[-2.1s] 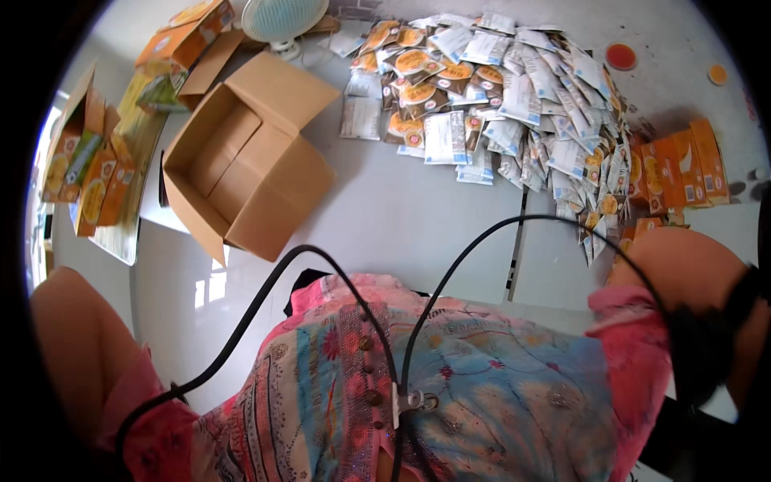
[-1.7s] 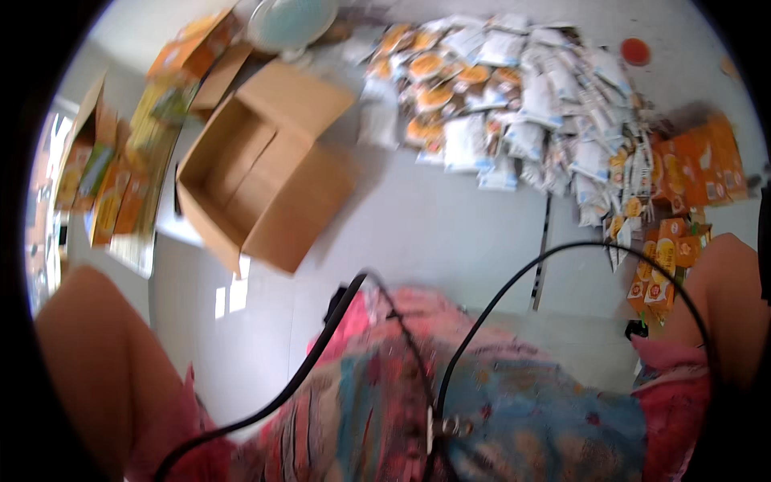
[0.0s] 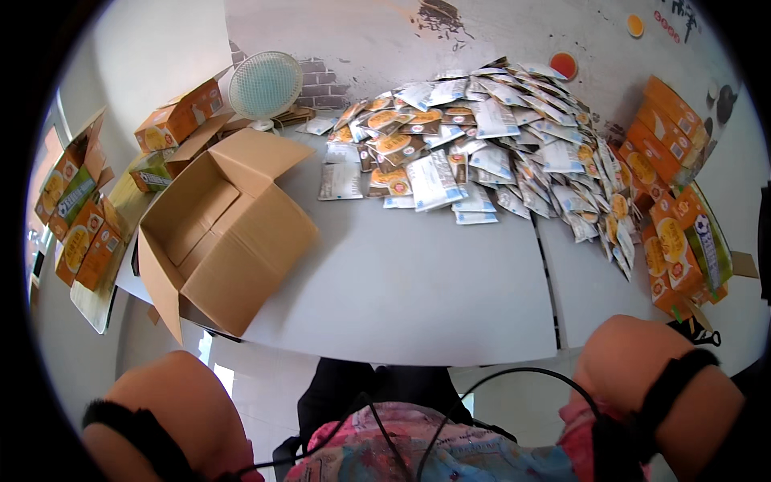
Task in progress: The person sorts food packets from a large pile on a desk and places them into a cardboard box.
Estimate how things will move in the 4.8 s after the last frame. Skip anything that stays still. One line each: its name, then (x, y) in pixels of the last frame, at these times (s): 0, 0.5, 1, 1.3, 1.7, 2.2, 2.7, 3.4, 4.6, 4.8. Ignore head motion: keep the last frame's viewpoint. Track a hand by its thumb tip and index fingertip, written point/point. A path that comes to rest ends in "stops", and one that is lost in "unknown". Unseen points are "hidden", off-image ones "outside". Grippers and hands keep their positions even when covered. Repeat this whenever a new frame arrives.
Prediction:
brown and orange walnut milk packet: (432, 181) (432, 181) (432, 181) (428, 180) (399, 197) (385, 224) (396, 245) (355, 224) (186, 237) (202, 223)
right hand: (619, 468)/outside (478, 196)/(466, 190) (423, 205)/(417, 210) (427, 202)/(421, 213) (411, 234)/(416, 232) (414, 230)/(414, 227) (426, 224)/(419, 233) (442, 208)/(418, 220) (420, 226)/(408, 235) (423, 227)/(411, 235)

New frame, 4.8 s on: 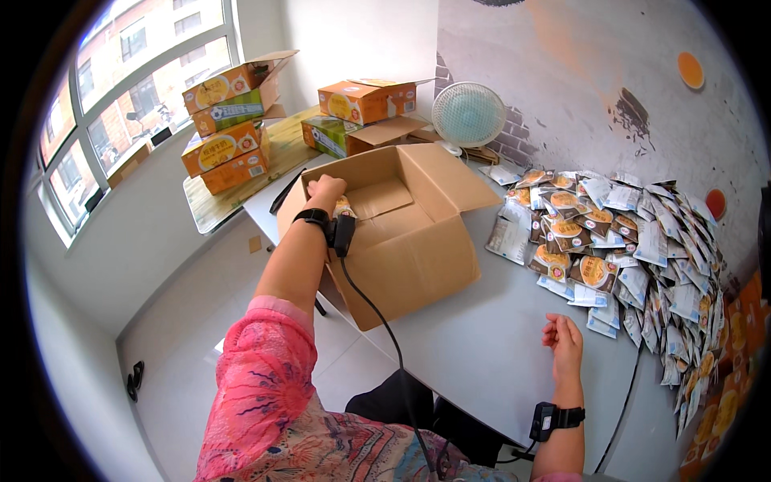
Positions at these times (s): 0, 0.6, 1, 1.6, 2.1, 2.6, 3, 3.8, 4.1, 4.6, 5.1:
brown and orange walnut milk packet: (345, 207) (309, 213) stops
brown and orange walnut milk packet: (551, 261) (551, 261) (536, 254) (533, 258) (535, 302) (527, 310) (525, 331) (509, 313) (528, 301) (529, 277) (381, 157)
left hand: (320, 193)/(315, 183) (506, 212)/(508, 203) (514, 255)/(510, 253) (505, 266)/(506, 266) (508, 318)/(517, 309) (519, 308)/(522, 292) (524, 313)/(527, 310) (494, 270)/(502, 280) (522, 303)/(524, 294) (527, 277)/(525, 263) (372, 152)/(375, 151)
right hand: (554, 313)/(539, 316) (553, 310)/(538, 311) (550, 310)/(534, 310) (551, 309)/(537, 307) (546, 310)/(540, 301) (549, 312)/(542, 302) (560, 308)/(543, 305) (513, 330)/(511, 320) (531, 318)/(532, 307) (554, 310)/(550, 295) (556, 310)/(544, 301)

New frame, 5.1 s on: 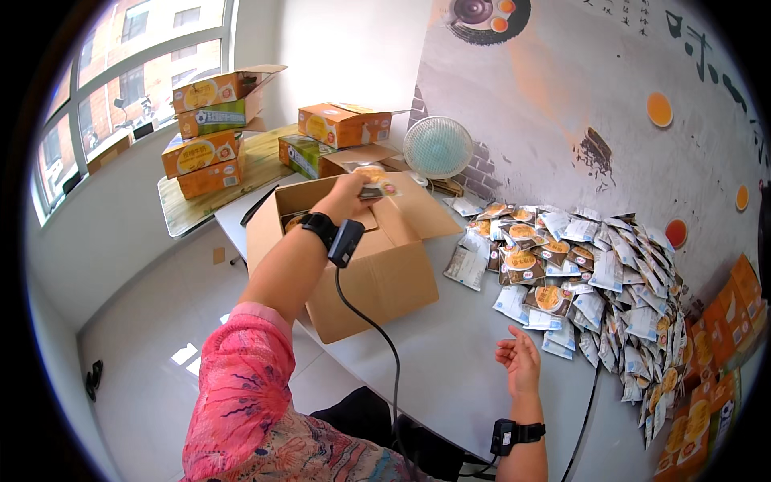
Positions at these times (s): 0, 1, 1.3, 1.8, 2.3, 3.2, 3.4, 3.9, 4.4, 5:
brown and orange walnut milk packet: (372, 183) (361, 219) stops
brown and orange walnut milk packet: (549, 299) (549, 299) (549, 299) (549, 299) (549, 295) (515, 332) (498, 329) (484, 331) (484, 346) (480, 355)
left hand: (364, 177)/(367, 177) (351, 205)/(350, 211) (349, 190)/(352, 183) (505, 264)/(506, 265) (525, 288)/(528, 293) (489, 324)/(494, 310) (474, 305)/(479, 306) (468, 296)/(472, 308) (480, 312)/(477, 327) (481, 323)/(478, 337)
right hand: (521, 335)/(510, 328) (511, 346)/(501, 339) (508, 339)/(499, 333) (537, 338)/(528, 332) (541, 340)/(534, 333) (528, 332)/(507, 326) (494, 344)/(491, 329) (477, 354)/(482, 334) (514, 336)/(498, 334) (508, 341)/(491, 342)

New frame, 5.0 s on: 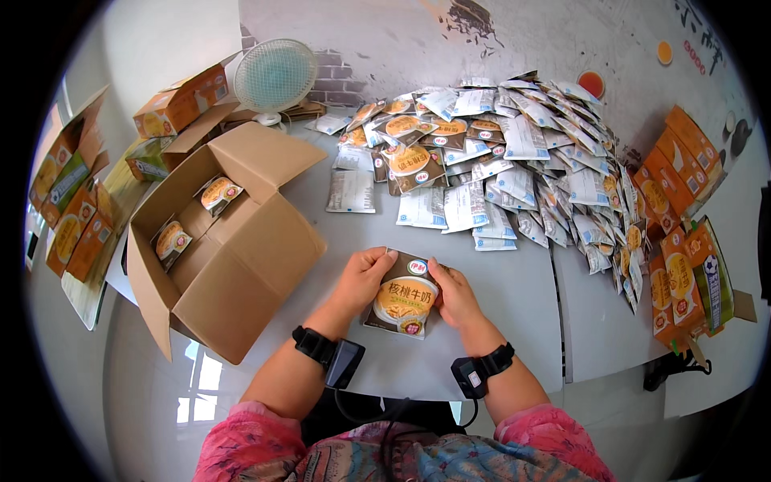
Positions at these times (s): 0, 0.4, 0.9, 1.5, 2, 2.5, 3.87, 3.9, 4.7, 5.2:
brown and orange walnut milk packet: (405, 295) (422, 282) (444, 271) (436, 258) (436, 261) (430, 272) (375, 224) (365, 220) (197, 235) (240, 216)
left hand: (393, 252)/(397, 269) (407, 262)/(408, 269) (417, 275)/(419, 288) (410, 264)/(419, 271) (415, 268)/(418, 275) (400, 257)/(405, 257) (371, 212)/(375, 205) (358, 204)/(363, 197) (192, 220)/(197, 218) (229, 213)/(234, 214)
right hand: (433, 260)/(415, 267) (460, 254)/(440, 257) (485, 246)/(462, 241) (435, 280)/(436, 253) (434, 284)/(435, 253) (411, 295)/(413, 251) (459, 254)/(441, 245) (458, 254)/(440, 246) (455, 255)/(439, 251) (452, 258)/(435, 255)

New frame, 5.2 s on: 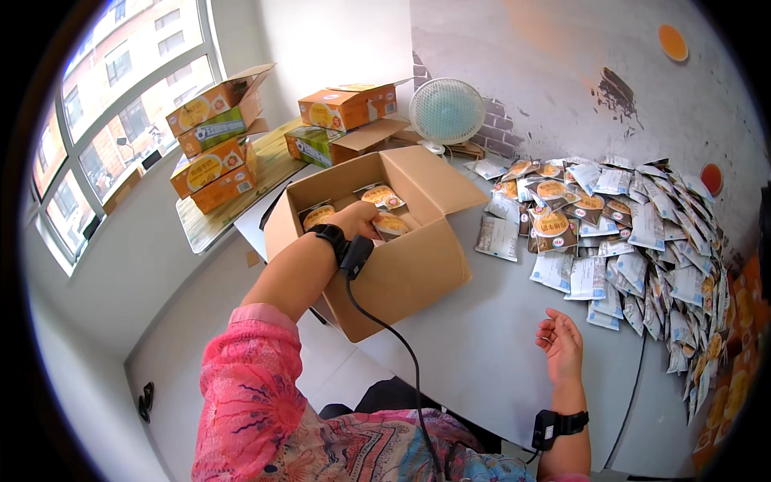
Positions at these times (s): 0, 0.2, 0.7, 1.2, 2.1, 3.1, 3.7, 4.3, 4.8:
brown and orange walnut milk packet: (317, 217) (317, 217) hidden hidden (331, 221) (339, 224) hidden hidden (334, 221)
left hand: (377, 218)/(380, 220) (363, 223)/(362, 230) (359, 209)/(355, 216) (361, 195)/(359, 200) (324, 216)/(313, 215) (346, 219)/(333, 203) (379, 251)/(402, 230) (378, 240)/(395, 222) (509, 193)/(511, 195)
right hand: (562, 318)/(549, 312) (561, 320)/(549, 314) (556, 322)/(545, 318) (552, 327)/(542, 323) (552, 326)/(540, 322) (545, 327)/(535, 322) (548, 325)/(537, 321) (541, 325)/(529, 319) (543, 322)/(530, 318)

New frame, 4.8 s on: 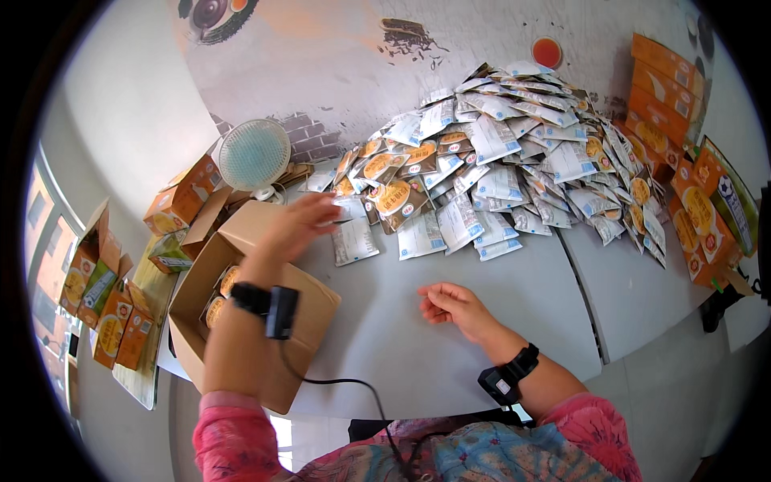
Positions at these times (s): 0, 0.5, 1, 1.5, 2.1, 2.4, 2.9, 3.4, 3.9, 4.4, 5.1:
brown and orange walnut milk packet: (396, 200) (395, 199) (403, 246) (435, 305) (429, 321) (432, 317) (433, 290) (384, 291) (211, 319) (237, 328) (242, 326)
left hand: (323, 203)/(331, 201) (388, 218)/(387, 216) (391, 272)/(392, 261) (414, 311)/(421, 298) (405, 297)/(413, 298) (411, 297)/(416, 290) (434, 300)/(421, 280) (372, 285)/(365, 268) (197, 305)/(196, 301) (224, 322)/(225, 320) (242, 353)/(248, 328)

